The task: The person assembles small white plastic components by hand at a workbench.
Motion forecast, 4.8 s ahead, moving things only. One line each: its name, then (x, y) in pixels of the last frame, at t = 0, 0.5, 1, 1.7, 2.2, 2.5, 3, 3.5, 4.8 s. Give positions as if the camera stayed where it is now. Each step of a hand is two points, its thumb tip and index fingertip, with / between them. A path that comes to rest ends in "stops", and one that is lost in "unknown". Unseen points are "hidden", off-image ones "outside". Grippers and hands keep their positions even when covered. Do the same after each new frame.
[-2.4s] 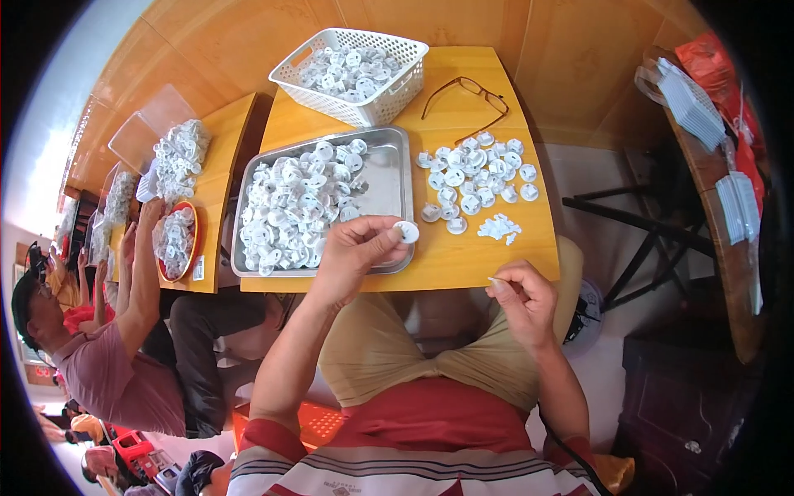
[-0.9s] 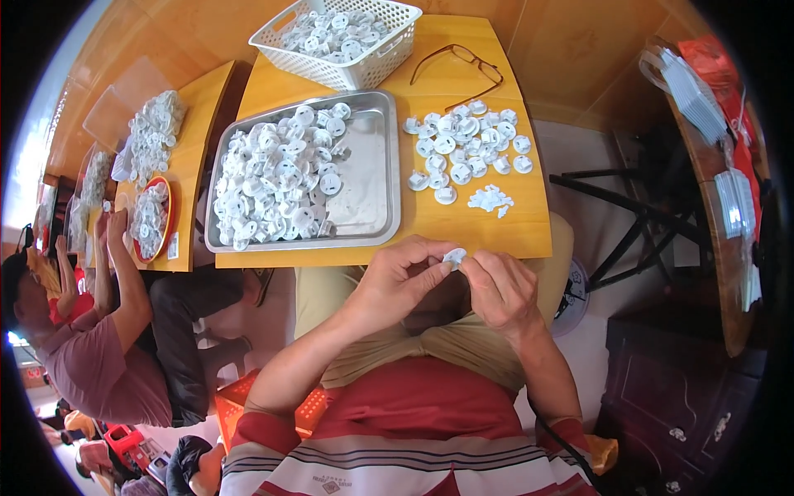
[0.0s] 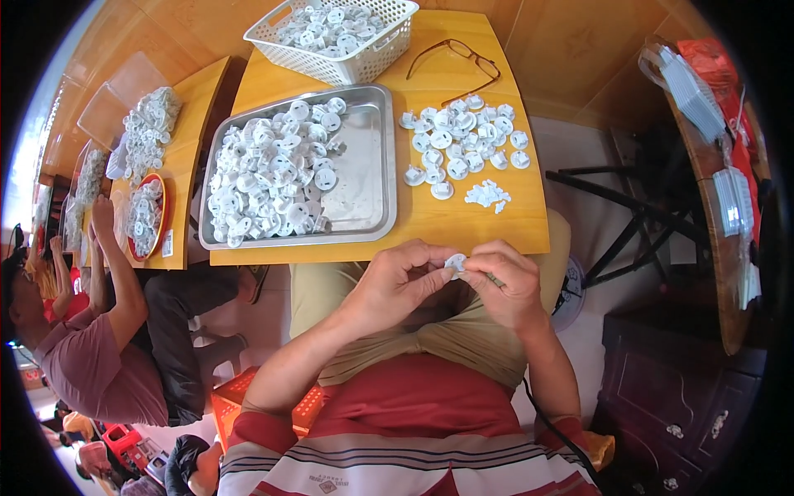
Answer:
white round plastic disc: (455, 264) (456, 268) (458, 269) (449, 252) (449, 248) (448, 249) (447, 247) (451, 231) (452, 208)
thin metal pick tool: (491, 279) (492, 278) hidden hidden hidden hidden hidden hidden (515, 218)
tiny white plastic pin: hidden hidden hidden (499, 207) (497, 227) (495, 241) (496, 237) stops
left hand: (447, 275)/(455, 255) (450, 277)/(459, 259) (452, 277)/(462, 260) (443, 262)/(448, 245) (445, 258)/(447, 243) (444, 259)/(446, 243) (442, 257)/(445, 241) (444, 244)/(447, 228) (446, 233)/(448, 204)
right hand: (461, 271)/(468, 263) (463, 274)/(467, 267) (464, 273)/(468, 267) (498, 232)/(502, 216) (491, 253)/(499, 238) (491, 260)/(497, 251) (497, 250)/(502, 248) (504, 233)/(507, 227) (520, 217)/(518, 214)

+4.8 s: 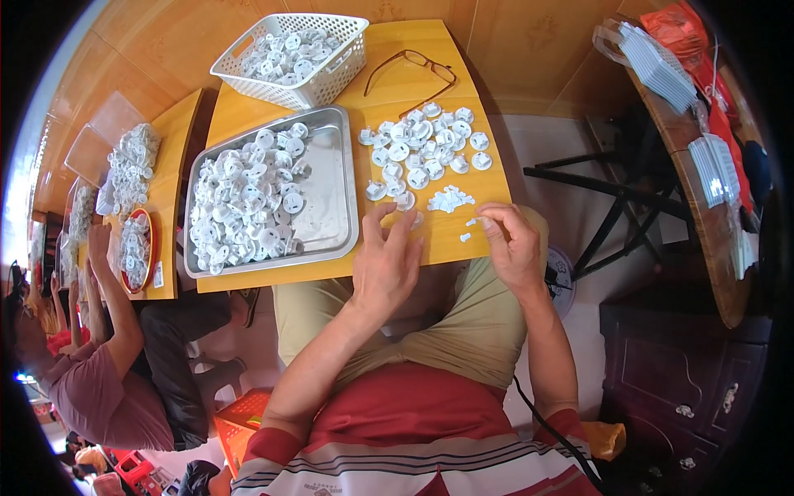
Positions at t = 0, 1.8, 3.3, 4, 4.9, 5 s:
white round plastic disc: hidden hidden hidden (303, 189) (397, 265) (403, 269)
thin metal pick tool: (481, 219) (483, 226) (480, 289) (473, 290) (454, 279) (451, 280)
left hand: (414, 243)/(412, 214) (448, 258)/(451, 261) (341, 234)/(336, 215) (301, 212)/(299, 207) (388, 271)/(389, 256) (393, 277)/(396, 259)
right hand: (486, 219)/(485, 216) (487, 226)/(488, 223) (458, 279)/(465, 274) (451, 283)/(457, 278) (425, 271)/(428, 264) (423, 273)/(426, 265)

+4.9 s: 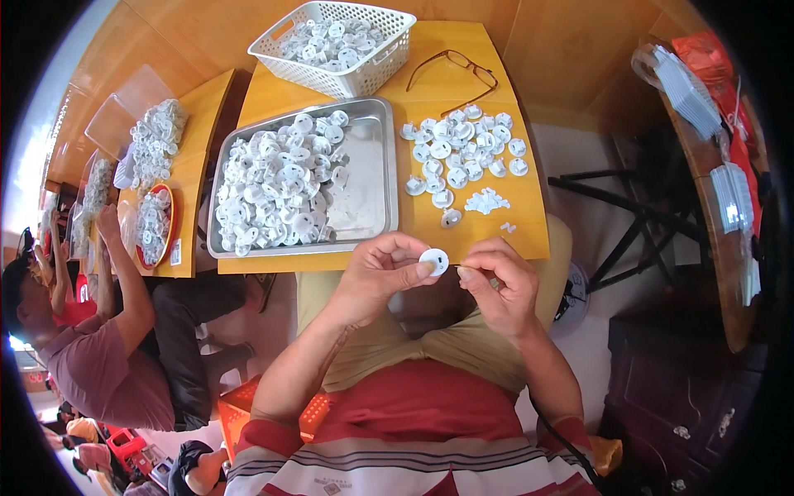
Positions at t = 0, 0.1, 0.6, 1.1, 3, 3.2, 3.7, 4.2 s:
white round plastic disc: (433, 262) (438, 266) (449, 272) (452, 276) (454, 283) (454, 281) (453, 283) (422, 254)
thin metal pick tool: (489, 279) (486, 280) hidden hidden hidden hidden hidden (520, 276)
left hand: (423, 267)/(425, 251) (428, 273)/(432, 255) (437, 285)/(447, 264) (440, 287)/(448, 270) (447, 295)/(454, 278) (446, 293)/(453, 277) (448, 295)/(453, 280) (415, 268)/(420, 248)
right hand: (461, 269)/(465, 263) (459, 271)/(463, 263) (455, 278)/(457, 273) (454, 284)/(458, 276) (460, 290)/(462, 284) (457, 290)/(461, 285) (459, 288)/(461, 284) (497, 263)/(501, 258)

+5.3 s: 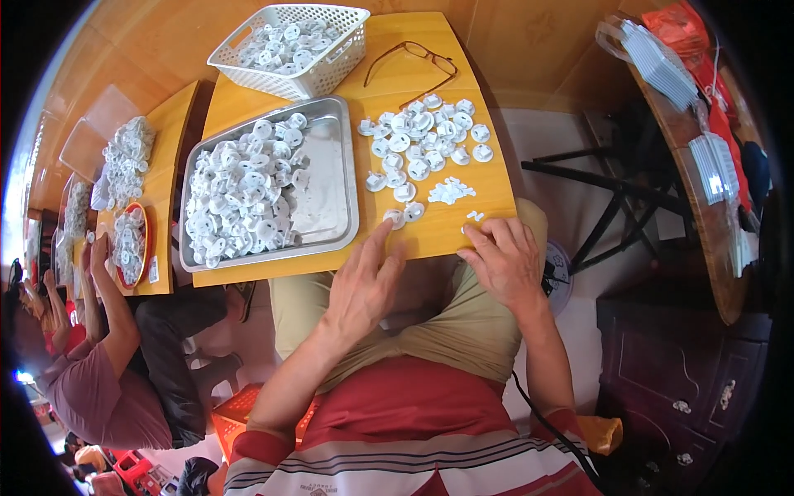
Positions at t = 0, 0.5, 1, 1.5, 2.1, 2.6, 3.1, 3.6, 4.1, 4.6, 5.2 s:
white round plastic disc: hidden hidden hidden hidden (309, 191) (355, 219) (418, 253) (428, 262) (431, 262) stops
thin metal pick tool: hidden hidden hidden hidden hidden (494, 248) (464, 269) hidden hidden hidden hidden
left hand: (391, 265)/(397, 242) (375, 271)/(379, 256) (303, 191)/(296, 173) (299, 186)/(297, 175) (308, 196)/(307, 179) (344, 221)/(349, 206) (409, 266)/(414, 240) (422, 277)/(428, 250) (422, 275)/(427, 257) (424, 276)/(429, 258) (424, 281)/(432, 261)
right hand: (465, 256)/(470, 230) (468, 257)/(468, 248) (476, 254)/(479, 251) (484, 226)/(483, 219) (495, 223)/(496, 219) (471, 242)/(474, 239) (437, 261)/(446, 252) (434, 268)/(443, 263) stops

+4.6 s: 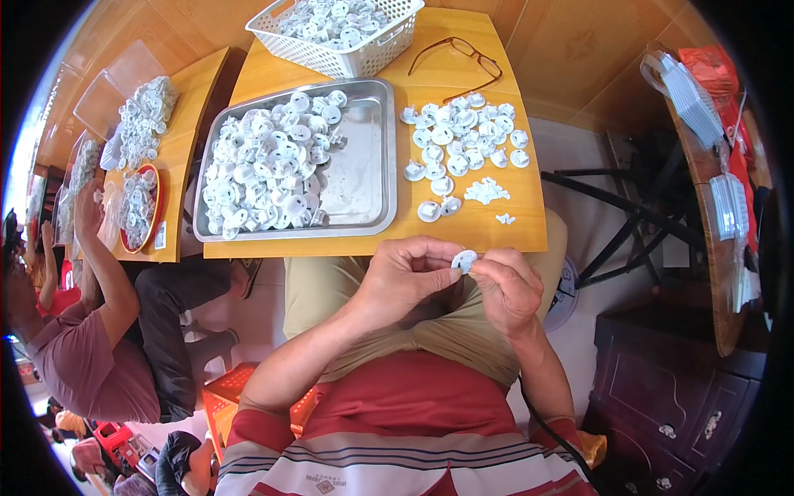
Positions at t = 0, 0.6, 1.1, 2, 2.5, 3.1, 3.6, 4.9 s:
white round plastic disc: (464, 262) (466, 265) (462, 266) (451, 259) (451, 259) (449, 259) (449, 254) (446, 244)
thin metal pick tool: hidden hidden (494, 278) (521, 259) hidden hidden (522, 250) (533, 237)
tiny white plastic pin: hidden hidden hidden hidden (492, 229) (500, 231) (506, 232) (508, 228)
left hand: (455, 272)/(460, 254) (453, 277)/(462, 258) (453, 278)/(460, 262) (445, 269)/(450, 252) (445, 270)/(449, 255) (443, 270)/(448, 254) (441, 266)/(446, 249) (439, 256)/(445, 238)
right hand: (466, 269)/(477, 264) (466, 270)/(475, 266) (463, 277)/(472, 269) (501, 250)/(507, 243) (495, 250)/(499, 232) (501, 256)/(503, 252) (510, 238)/(514, 235) (521, 225)/(524, 222)

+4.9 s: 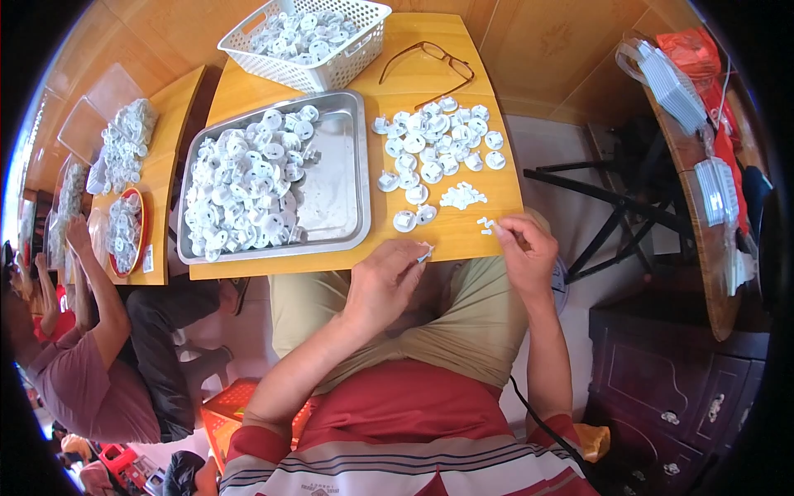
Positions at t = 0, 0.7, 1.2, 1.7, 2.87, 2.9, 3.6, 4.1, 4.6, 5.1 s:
white round plastic disc: (424, 252) (412, 226) (405, 221) stops
white round plastic disc: hidden hidden hidden hidden (434, 261) (434, 262) (439, 266) (438, 273) (440, 279) (441, 284)
thin metal pick tool: (514, 238) (519, 253) (520, 267) (516, 278) (473, 263) (473, 264) (476, 272) (459, 278) hidden hidden
left hand: (419, 264)/(423, 246) (403, 264)/(411, 235) (385, 246)/(389, 224) (305, 160)/(302, 148) (430, 279)/(430, 261) (433, 280)/(433, 264) (433, 280)/(430, 251) (431, 288)/(432, 261) (434, 296)/(436, 268) (435, 300)/(438, 273)
right hand: (501, 227)/(503, 223) (500, 240)/(504, 237) (501, 252)/(504, 248) (498, 264)/(501, 258) (445, 252)/(447, 248) (446, 253)/(448, 249) (449, 264)/(456, 257) (450, 276)/(455, 270) (448, 285)/(453, 278) (449, 289)/(454, 282)

